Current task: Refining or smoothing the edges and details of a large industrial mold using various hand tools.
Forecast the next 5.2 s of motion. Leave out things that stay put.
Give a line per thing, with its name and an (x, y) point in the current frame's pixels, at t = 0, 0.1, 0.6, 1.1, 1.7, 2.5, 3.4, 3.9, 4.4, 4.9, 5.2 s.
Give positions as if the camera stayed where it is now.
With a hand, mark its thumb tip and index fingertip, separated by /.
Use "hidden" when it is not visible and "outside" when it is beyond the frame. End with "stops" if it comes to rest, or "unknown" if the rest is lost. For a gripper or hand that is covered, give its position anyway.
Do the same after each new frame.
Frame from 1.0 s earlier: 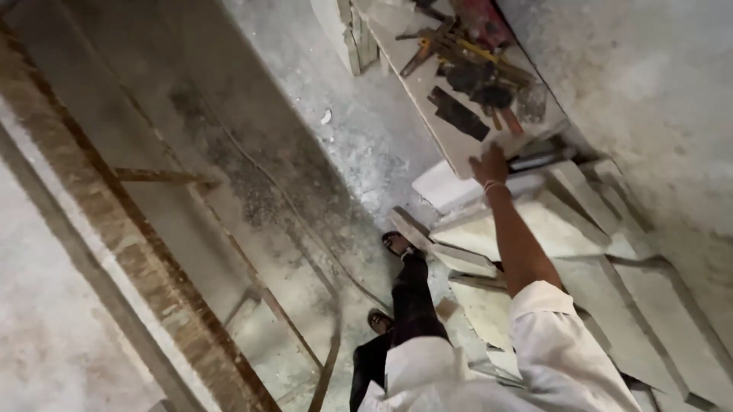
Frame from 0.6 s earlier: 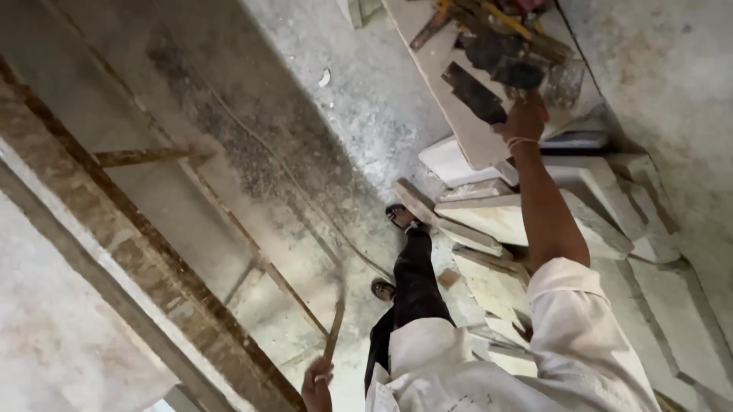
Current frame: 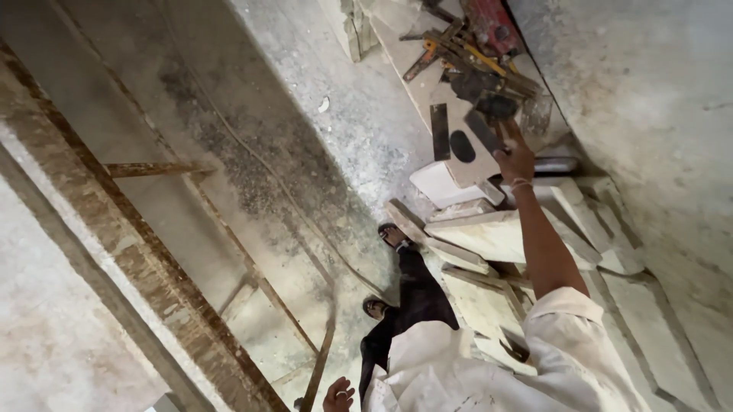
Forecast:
black serrated scraper blade: (484, 133) (515, 146) (303, 388) outside outside outside outside outside outside outside outside
left hand: (342, 383)/(342, 367) (338, 380)/(337, 364) (310, 399)/(311, 376) outside outside outside outside outside outside outside outside
right hand: (492, 154)/(504, 137) (521, 169)/(523, 156) (324, 411)/(322, 399) outside outside outside outside outside outside outside outside

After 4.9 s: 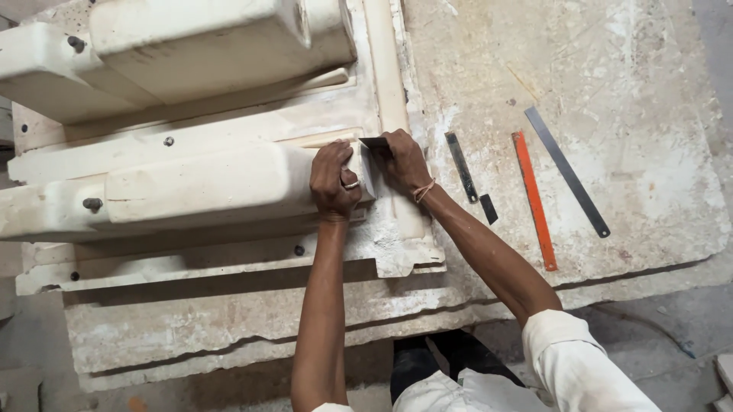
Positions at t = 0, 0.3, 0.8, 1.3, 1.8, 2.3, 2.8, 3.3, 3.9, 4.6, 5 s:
black serrated scraper blade: (377, 144) (375, 144) (373, 139) (373, 142) (381, 184) (371, 125) (368, 125) (382, 127) (369, 130) (370, 128) (372, 165)
right hand: (375, 150)/(379, 144) (386, 152)/(379, 144) (371, 148)/(373, 139) (374, 151)/(367, 140) (382, 189)/(379, 192) (373, 158)/(376, 143) (369, 164)/(373, 152) (374, 151)/(375, 150) (371, 157)/(369, 156) (370, 155)/(369, 152) (379, 174)/(370, 165)

